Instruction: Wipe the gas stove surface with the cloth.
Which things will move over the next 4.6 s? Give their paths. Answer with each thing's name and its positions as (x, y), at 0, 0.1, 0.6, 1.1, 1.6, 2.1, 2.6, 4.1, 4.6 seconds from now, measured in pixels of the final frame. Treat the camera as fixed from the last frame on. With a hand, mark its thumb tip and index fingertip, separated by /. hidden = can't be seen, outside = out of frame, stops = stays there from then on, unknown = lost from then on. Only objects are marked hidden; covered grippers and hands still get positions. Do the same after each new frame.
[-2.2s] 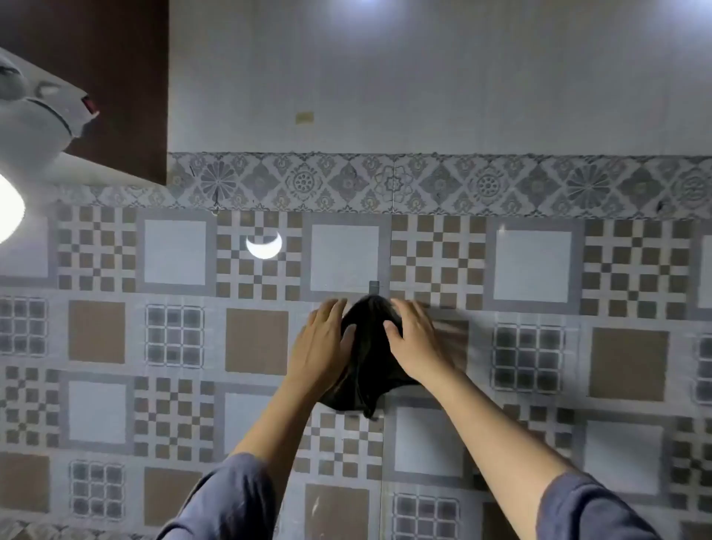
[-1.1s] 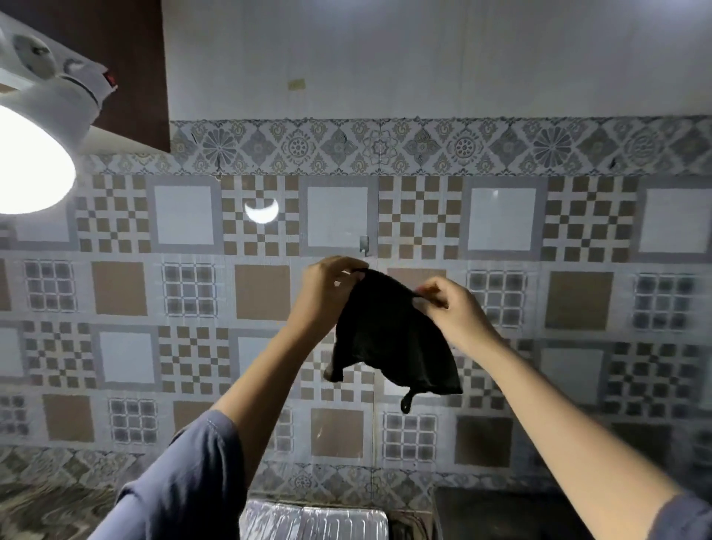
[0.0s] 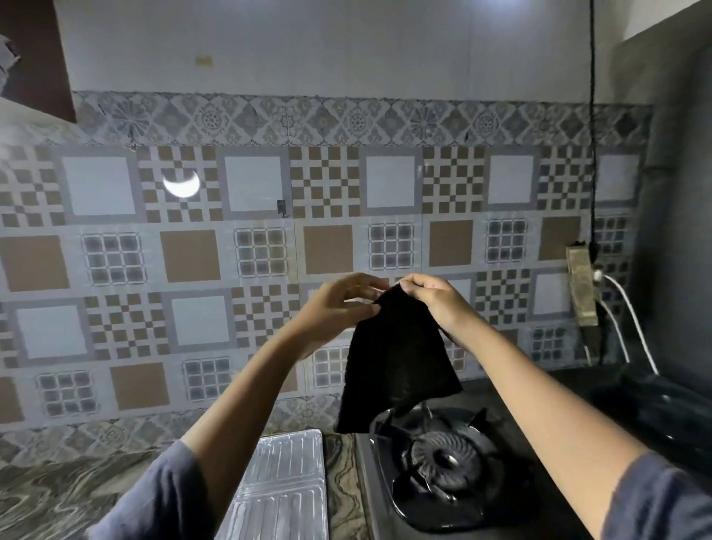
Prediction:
black cloth: (396, 359) (409, 356) (438, 334) (432, 341) (406, 350) (394, 386) (385, 415) (439, 397) (464, 394)
left hand: (376, 309)/(388, 290) (393, 309)/(408, 296) (425, 300)/(437, 277) (415, 300)/(407, 284) (379, 316)/(383, 305) (369, 362)/(370, 355) (355, 394)/(353, 389) (362, 391)/(363, 391) (395, 385)/(393, 386)
right hand: (397, 283)/(390, 294) (405, 281)/(395, 291) (442, 316)/(442, 309) (434, 299)/(427, 294) (408, 313)/(399, 301) (391, 357)/(385, 351) (375, 375)/(369, 368) (428, 380)/(429, 379) (444, 372)/(440, 367)

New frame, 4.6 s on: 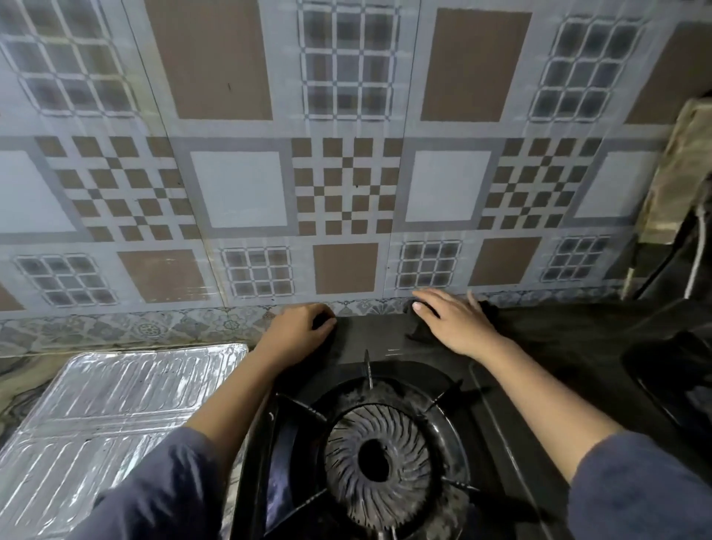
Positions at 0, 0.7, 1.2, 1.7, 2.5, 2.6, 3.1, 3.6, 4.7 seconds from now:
black cloth: (439, 326) (510, 320) (589, 312) (607, 309) (537, 335) (526, 343) (545, 377) (593, 380) (663, 488)
left hand: (336, 316)/(336, 313) (423, 315)/(417, 315) (475, 313)/(463, 311) (483, 313)/(469, 311) (442, 318)/(434, 308) (436, 318)/(428, 309) (445, 326)/(435, 313) (459, 333)/(459, 308) (537, 388)/(535, 359)
right hand: (413, 301)/(411, 289) (486, 306)/(472, 295) (565, 296)/(552, 292) (598, 287)/(594, 288) (504, 311)/(520, 299) (493, 316)/(506, 301) (520, 369)/(504, 340) (565, 356)/(584, 344) (639, 470)/(624, 422)

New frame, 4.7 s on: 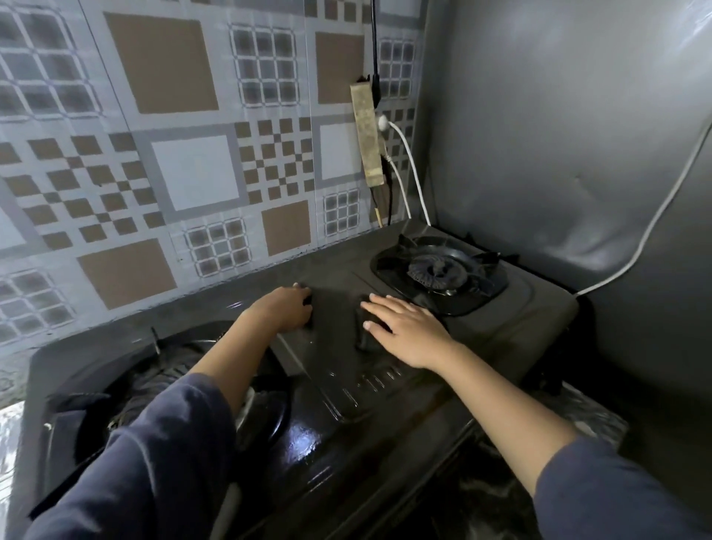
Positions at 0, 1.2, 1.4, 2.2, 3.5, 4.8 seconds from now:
black cloth: (384, 326) (382, 355) (376, 330) (490, 348) (488, 364) (409, 414)
left hand: (308, 302)/(309, 285) (321, 320)/(321, 302) (321, 322)/(317, 305) (374, 334)/(365, 315) (370, 372)/(368, 344) (308, 434)/(314, 399)
right hand: (365, 321)/(361, 299) (367, 351)/(350, 326) (362, 322)/(351, 301) (477, 343)/(456, 328) (476, 349)/(472, 330) (394, 408)/(389, 374)

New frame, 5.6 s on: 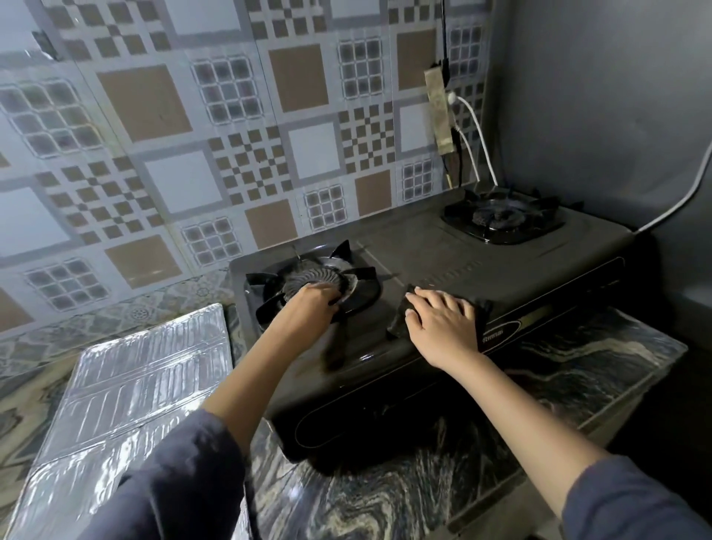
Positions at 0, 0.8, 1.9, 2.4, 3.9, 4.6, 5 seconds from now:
black cloth: (434, 314) (380, 337) (305, 372) (283, 384) (436, 339) (331, 382) (331, 392)
left hand: (332, 305)/(338, 294) (299, 329)/(308, 312) (258, 347)/(264, 325) (252, 348)/(258, 328) (264, 387)/(255, 368) (261, 400)/(249, 384) (294, 434)/(278, 425)
right hand: (408, 307)/(404, 291) (354, 326)/(359, 306) (274, 357)/(292, 332) (239, 394)/(259, 363) (420, 333)/(421, 311) (293, 387)/(281, 351) (298, 390)/(271, 367)

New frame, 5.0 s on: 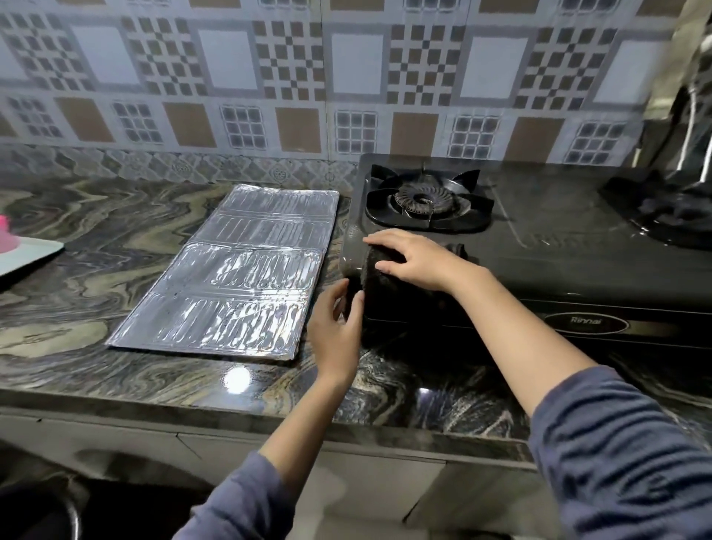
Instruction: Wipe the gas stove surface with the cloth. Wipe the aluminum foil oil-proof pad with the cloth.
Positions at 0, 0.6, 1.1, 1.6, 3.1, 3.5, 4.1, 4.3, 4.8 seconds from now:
black cloth: (400, 281) (391, 281) (264, 233) (274, 248) (293, 242) (302, 233) (308, 208) (308, 203) (292, 201)
left hand: (358, 292)/(349, 280) (352, 278)/(353, 274) (234, 221)/(237, 215) (253, 233)/(257, 232) (207, 240)/(202, 230) (208, 241)/(202, 231) (208, 239)/(202, 227) (209, 238)/(203, 226) (210, 238)/(200, 221)
right hand: (376, 263)/(363, 237) (369, 257)/(364, 245) (260, 208)/(254, 197) (273, 220)/(272, 217) (273, 237)/(305, 225) (284, 223)/(313, 214) (291, 200)/(317, 193) (292, 195)/(316, 189) (276, 193)/(300, 187)

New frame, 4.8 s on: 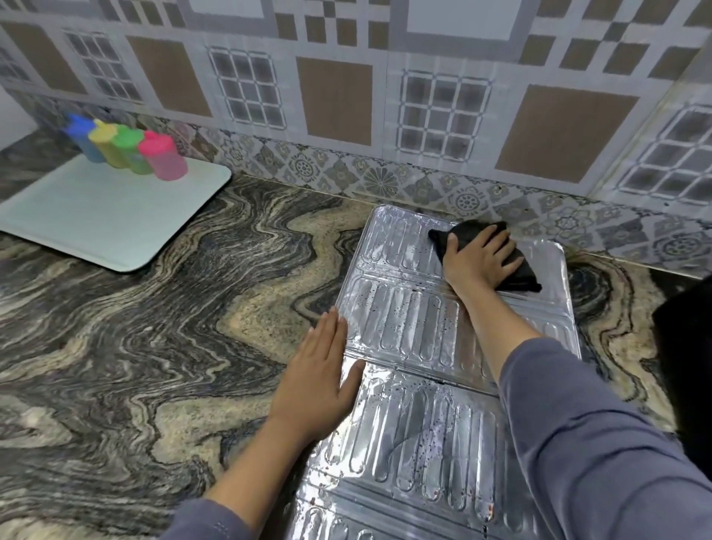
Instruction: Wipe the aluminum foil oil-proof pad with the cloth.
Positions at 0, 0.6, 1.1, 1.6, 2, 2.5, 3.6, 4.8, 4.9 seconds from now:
black cloth: (482, 255) (379, 242) (450, 257) (490, 294) (386, 277) (436, 307) (402, 330) (537, 429) (545, 438)
right hand: (457, 238)/(499, 229) (351, 246)/(371, 215) (429, 261)/(442, 230) (461, 280)/(504, 265) (367, 274)/(383, 247) (418, 310)/(421, 277) (388, 342)/(385, 300) (506, 419)/(546, 387) (511, 426)/(560, 399)

